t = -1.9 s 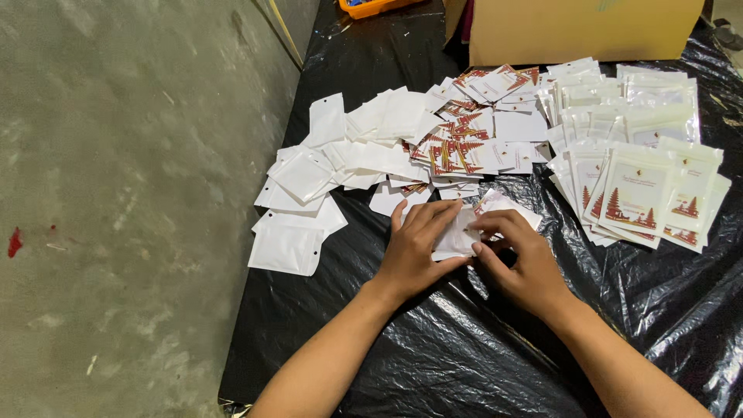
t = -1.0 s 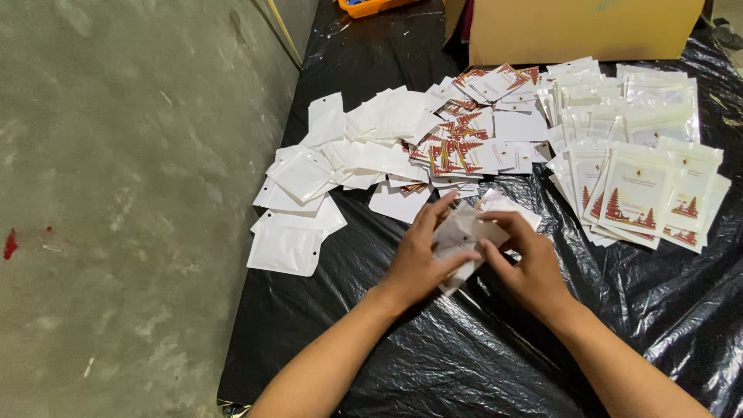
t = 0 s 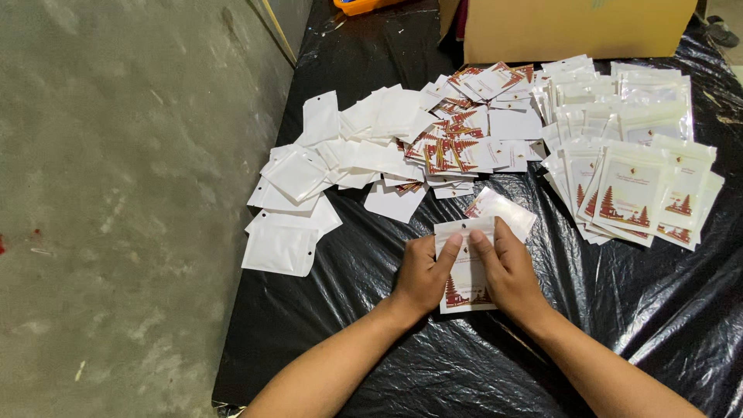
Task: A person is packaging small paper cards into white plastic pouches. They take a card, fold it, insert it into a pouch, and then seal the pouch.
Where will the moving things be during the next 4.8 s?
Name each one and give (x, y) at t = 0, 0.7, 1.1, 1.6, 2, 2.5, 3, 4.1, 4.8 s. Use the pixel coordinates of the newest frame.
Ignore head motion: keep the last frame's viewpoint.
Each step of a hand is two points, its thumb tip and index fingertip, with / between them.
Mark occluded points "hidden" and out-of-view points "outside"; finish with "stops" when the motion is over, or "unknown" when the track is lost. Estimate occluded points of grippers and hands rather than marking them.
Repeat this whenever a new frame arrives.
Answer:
white plastic pouch with printed card: (467, 265) (468, 225) (634, 183) (618, 182) (614, 184) (609, 187) (617, 186) stops
white plastic pouch: (295, 173) (295, 173) (295, 173) (295, 173) (297, 177) (316, 179) (355, 191) (442, 245) (446, 250)
left hand: (461, 231)/(450, 267) (423, 216)/(440, 227) (415, 212)/(422, 209) (350, 196)/(352, 185) (311, 209)/(301, 183) (305, 206)/(314, 186) (353, 205)/(364, 204) (469, 282)/(462, 211) (469, 275)/(464, 225)
right hand: (477, 230)/(466, 234) (483, 236)/(497, 189) (656, 188)/(655, 152) (617, 201)/(620, 173) unknown

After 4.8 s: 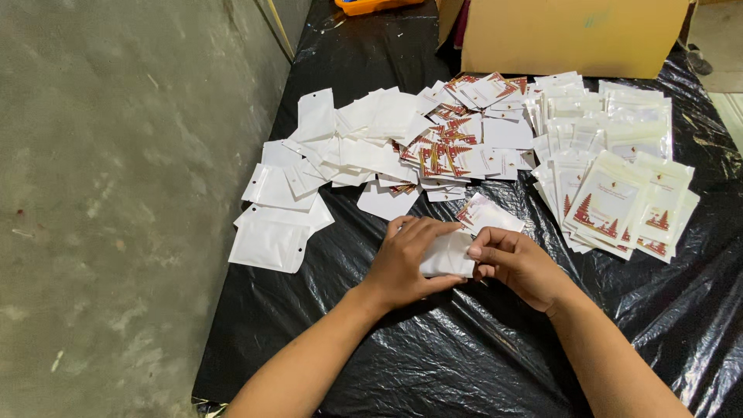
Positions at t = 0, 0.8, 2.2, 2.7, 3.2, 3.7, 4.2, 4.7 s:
white plastic pouch: (439, 252) (428, 245) (414, 228) (416, 241) (415, 242) (414, 238) (412, 237) (427, 244)
card with red temple print: (493, 217) (494, 221) (473, 228) (469, 235) (467, 241) (450, 233) (446, 231) (437, 242)
left hand: (461, 278)/(458, 229) (450, 269)/(447, 220) (435, 254)/(425, 202) (442, 271)/(441, 214) (443, 269)/(443, 215) (443, 265)/(440, 208) (444, 263)/(437, 204) (448, 268)/(449, 213)
right hand: (470, 253)/(471, 256) (485, 237)/(500, 204) (485, 247)/(482, 215) (481, 248)/(472, 218) (476, 262)/(466, 228) (478, 244)/(485, 204) (487, 229)/(477, 225) (460, 247)/(445, 239)

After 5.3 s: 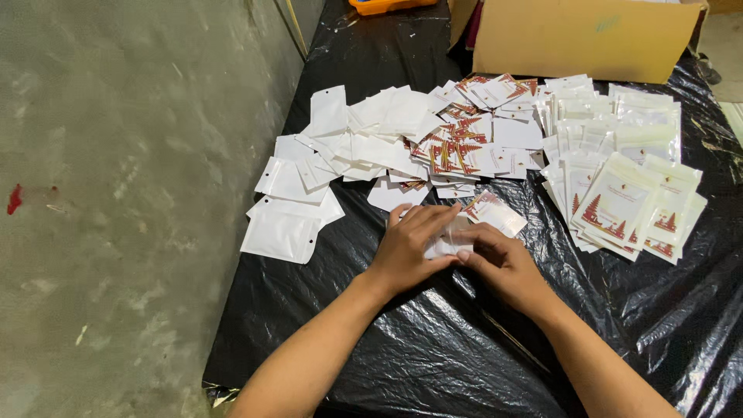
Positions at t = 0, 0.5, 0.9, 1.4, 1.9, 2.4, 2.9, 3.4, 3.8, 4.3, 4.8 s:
white plastic pouch: (441, 236) (446, 254) (450, 258) (462, 259) (463, 259) (459, 260) (439, 236) (647, 184) (633, 206) (639, 208) (640, 207)
left hand: (455, 263)/(461, 209) (459, 240)/(453, 230) (445, 224)/(446, 240) (461, 236)/(456, 245) (461, 234)/(457, 246) (443, 229)/(454, 248) (407, 214)/(427, 228) (398, 210)/(413, 182) (403, 211)/(419, 187) (393, 207)/(407, 189) (405, 211)/(410, 188)
right hand: (458, 255)/(448, 238) (472, 246)/(484, 196) (485, 235)/(483, 213) (473, 237)/(468, 240) (475, 236)/(472, 246) (483, 232)/(465, 247) (443, 258)/(446, 216) (647, 217)/(668, 161) (616, 236)/(630, 182) (606, 230)/(608, 179) (605, 233)/(609, 179)

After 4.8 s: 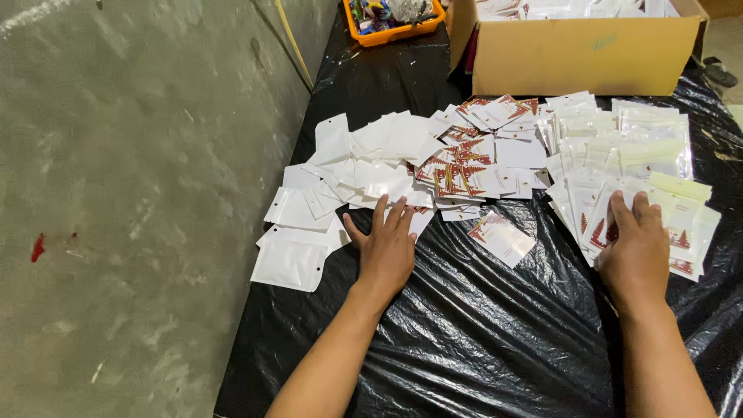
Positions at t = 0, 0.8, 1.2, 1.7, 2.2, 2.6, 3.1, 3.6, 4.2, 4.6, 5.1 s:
white plastic pouch: (382, 182) (380, 199) (446, 236) (471, 274) (475, 267) (470, 272) (463, 263) (466, 263) (456, 293) stops
left hand: (411, 234)/(414, 211) (390, 222)/(407, 214) (438, 240)/(437, 224) (467, 262)/(470, 245) (498, 297)/(479, 231) (498, 296)/(480, 235) (489, 290)/(470, 228) (489, 295)/(466, 227) (458, 256)/(493, 268) (454, 250)/(493, 263) (452, 248)/(485, 264)
right hand: (618, 250)/(617, 194) (622, 244)/(618, 197) (563, 230)/(561, 209) (501, 261)/(495, 268) (487, 262)/(495, 271) (482, 265)/(494, 273) (492, 257)/(481, 263) (494, 256)/(486, 244) (489, 265)/(490, 262) stops

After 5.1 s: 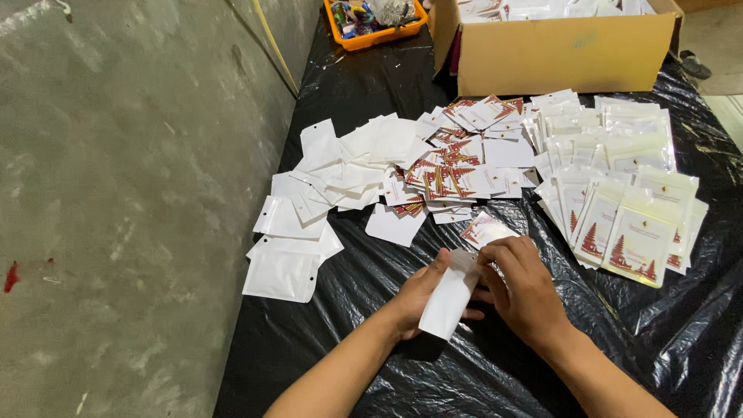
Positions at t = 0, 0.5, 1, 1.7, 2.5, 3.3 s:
white plastic pouch: (449, 295) (452, 295) (450, 301) (449, 273) (443, 262) (444, 260)
left hand: (444, 253)/(477, 267) (452, 257)/(485, 266) (461, 257)/(481, 277) (462, 299)/(467, 243) (456, 285)/(448, 234) (459, 281)/(446, 228)
right hand: (482, 264)/(481, 262) (481, 265)/(485, 263) (472, 279)/(479, 284) (460, 271)/(463, 272) (482, 268)/(494, 234) (503, 251)/(516, 217)

